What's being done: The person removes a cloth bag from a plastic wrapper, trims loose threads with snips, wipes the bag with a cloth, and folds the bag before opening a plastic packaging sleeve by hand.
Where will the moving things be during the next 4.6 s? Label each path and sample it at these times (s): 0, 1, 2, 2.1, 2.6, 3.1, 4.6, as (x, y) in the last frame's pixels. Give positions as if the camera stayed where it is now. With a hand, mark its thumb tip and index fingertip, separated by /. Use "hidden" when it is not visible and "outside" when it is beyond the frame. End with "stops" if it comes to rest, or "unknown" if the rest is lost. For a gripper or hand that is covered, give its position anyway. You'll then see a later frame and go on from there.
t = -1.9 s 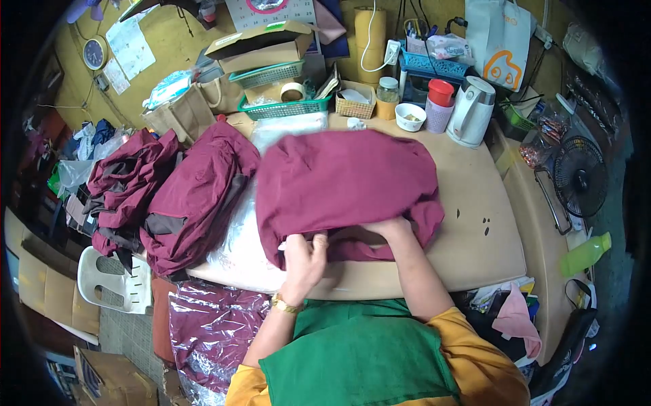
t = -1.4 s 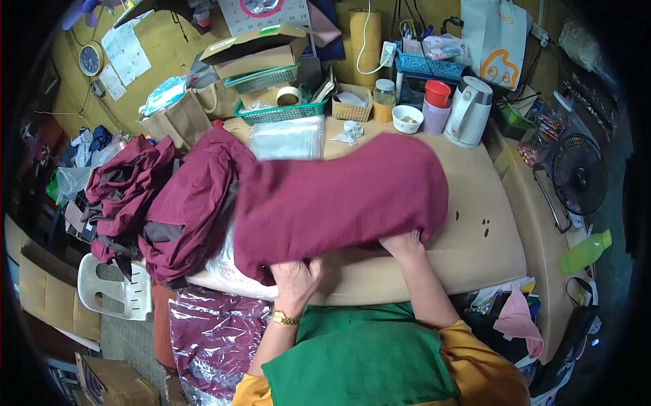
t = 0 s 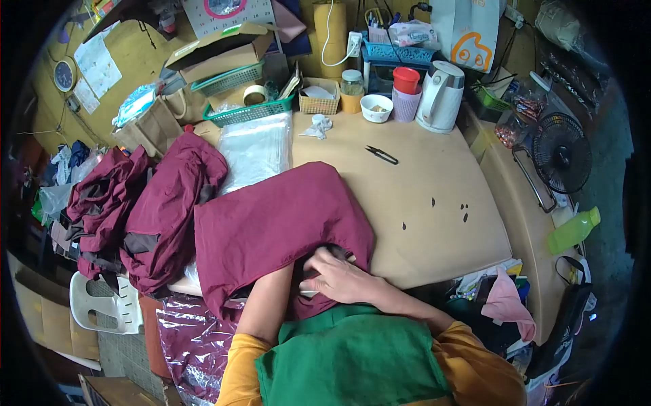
maroon cloth shoulder bag: (280, 225) (343, 191) (366, 220) (362, 228) (354, 233) (356, 237) (322, 217)
left hand: (312, 218)/(315, 212) (306, 268)/(301, 256) (312, 270)/(301, 252) (298, 257)/(282, 234) (298, 245)/(292, 222) (294, 250)/(292, 236) (311, 260)/(310, 244)
right hand: (309, 301)/(309, 275) (356, 207)/(355, 189) (317, 240)/(313, 222) (314, 247)/(309, 228) (347, 287)/(335, 264) (346, 291)/(333, 269) (329, 262)/(323, 240)

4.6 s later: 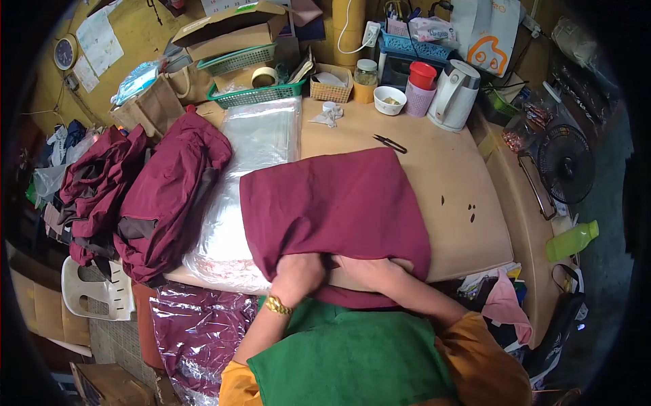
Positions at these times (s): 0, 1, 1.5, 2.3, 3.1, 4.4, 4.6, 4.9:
maroon cloth shoulder bag: (334, 208) (323, 205) (336, 199) (337, 175) (335, 181) (326, 54) (327, 172) (324, 209)
left hand: (319, 253)/(319, 236) (328, 257)/(327, 235) (336, 254)/(342, 237) (306, 251)/(295, 251) (283, 264)/(277, 261) (184, 146)/(184, 140) (247, 236)/(239, 232) (268, 256)/(247, 226)
right hand: (338, 256)/(333, 233) (329, 295)/(327, 268) (355, 277)/(345, 257) (311, 262)/(315, 245) (353, 230)/(347, 228) (456, 99)/(458, 95) (420, 204)/(420, 200) (414, 221)/(420, 207)

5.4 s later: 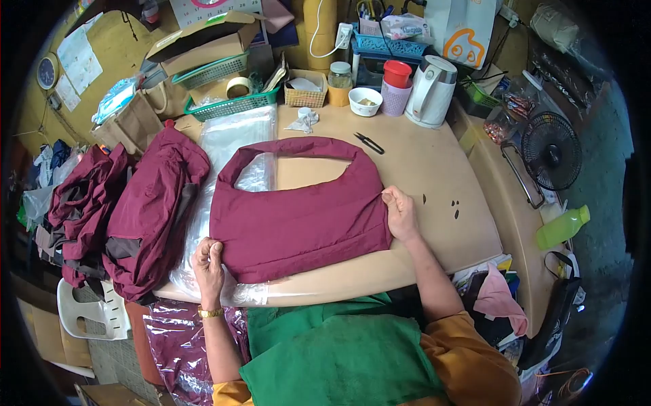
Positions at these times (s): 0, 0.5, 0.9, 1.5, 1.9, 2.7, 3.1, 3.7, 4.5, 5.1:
maroon cloth shoulder bag: (301, 225) (303, 224) (306, 225) (318, 217) (318, 220) (310, 234) (307, 238) (305, 229) (306, 218) (311, 215)
left hand: (219, 241)/(218, 252) (221, 240)/(225, 253) (224, 234)/(225, 255) (264, 270)/(264, 270) (260, 272)/(257, 279) (219, 244)/(224, 247) (225, 239)/(232, 245) (233, 231)/(230, 232) (248, 267)/(248, 261) (252, 255)/(220, 234)
right hand: (384, 194)/(383, 199) (374, 211)/(383, 209) (390, 188)/(391, 198) (253, 228)/(265, 230) (262, 216)/(271, 221) (385, 210)/(387, 210) (377, 200)/(381, 209) (371, 197)/(377, 203) (393, 230)/(392, 231) (352, 219)/(354, 189)

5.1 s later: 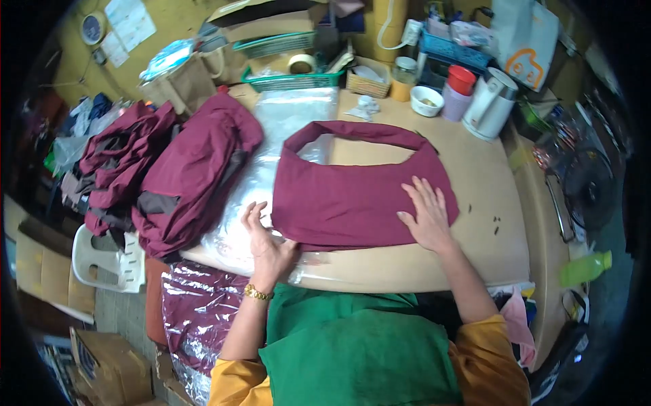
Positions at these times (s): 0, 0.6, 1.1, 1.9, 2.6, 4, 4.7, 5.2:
maroon cloth shoulder bag: (361, 203) (362, 205) (366, 211) (357, 231) (358, 246) stops
small white wiping cloth: (363, 111) (363, 111) (363, 111) (361, 111) (383, 215) (374, 203) (348, 208) (351, 210)
left hand: (296, 232)/(268, 205) (251, 232)/(240, 215) (256, 238)/(260, 225) (385, 247)/(379, 214) (386, 269)/(378, 228) stops
right hand: (401, 214)/(408, 185) (403, 218)/(409, 185) (399, 232)/(409, 196) (368, 116)/(367, 111) (396, 228)/(393, 224) (377, 211)/(374, 209) (353, 211)/(353, 210) (356, 209)/(355, 210)

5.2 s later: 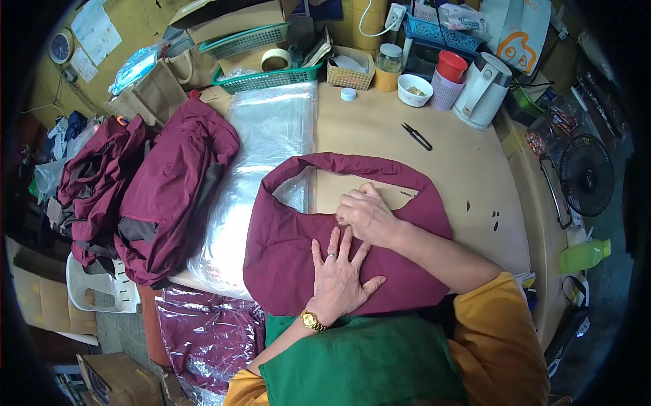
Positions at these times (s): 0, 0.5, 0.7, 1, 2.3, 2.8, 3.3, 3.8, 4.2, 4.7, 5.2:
small white wiping cloth: (342, 220) (364, 219) (370, 220) (374, 215) (357, 232) (361, 221) (349, 231) (369, 228) (361, 230) (349, 229) (361, 232)
left hand: (384, 278)/(369, 239) (371, 273)/(360, 236) (356, 236)/(347, 202) (351, 266)/(344, 239) (353, 264)/(348, 236) unknown
right hand: (347, 220)/(347, 221) (363, 223)/(360, 222) (374, 222)/(372, 218) (369, 209)/(367, 209) (364, 228)/(362, 233) (363, 227)/(361, 232) (360, 226)/(358, 230) (374, 226)/(372, 228) (364, 226)/(362, 230) (357, 228)/(355, 230) (364, 228)/(363, 231)

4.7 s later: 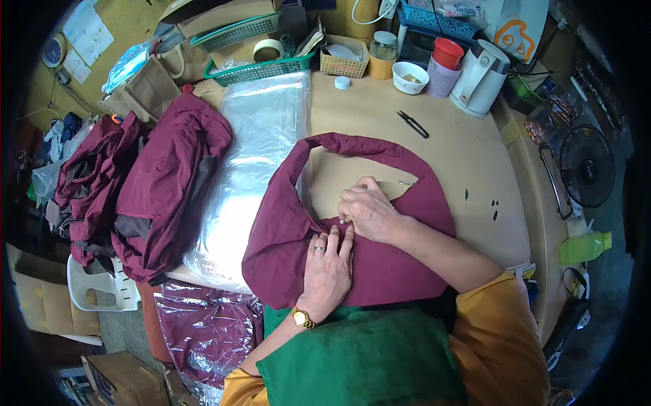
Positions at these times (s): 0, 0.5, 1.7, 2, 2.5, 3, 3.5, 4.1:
maroon cloth shoulder bag: (347, 261) (347, 261) (348, 261) (349, 262) (351, 260) (358, 265) (357, 258) (368, 260)
small white wiping cloth: (344, 219) (356, 221) (358, 221) (363, 221) (387, 208) (340, 230) (352, 221) (393, 144)
left hand: (348, 254)/(349, 226) (348, 254)/(349, 226) (351, 254)/(351, 228) (352, 253)/(350, 227) (354, 255)/(352, 226) (360, 275)/(346, 241) (267, 196)/(249, 194) (284, 189)/(286, 175)
right hand: (353, 217)/(350, 220) (359, 218)/(358, 220) (366, 224)/(360, 225) (369, 223)/(364, 223) (389, 207)/(386, 209) (355, 227)/(349, 227) (349, 239)/(350, 231) (401, 137)/(403, 130)

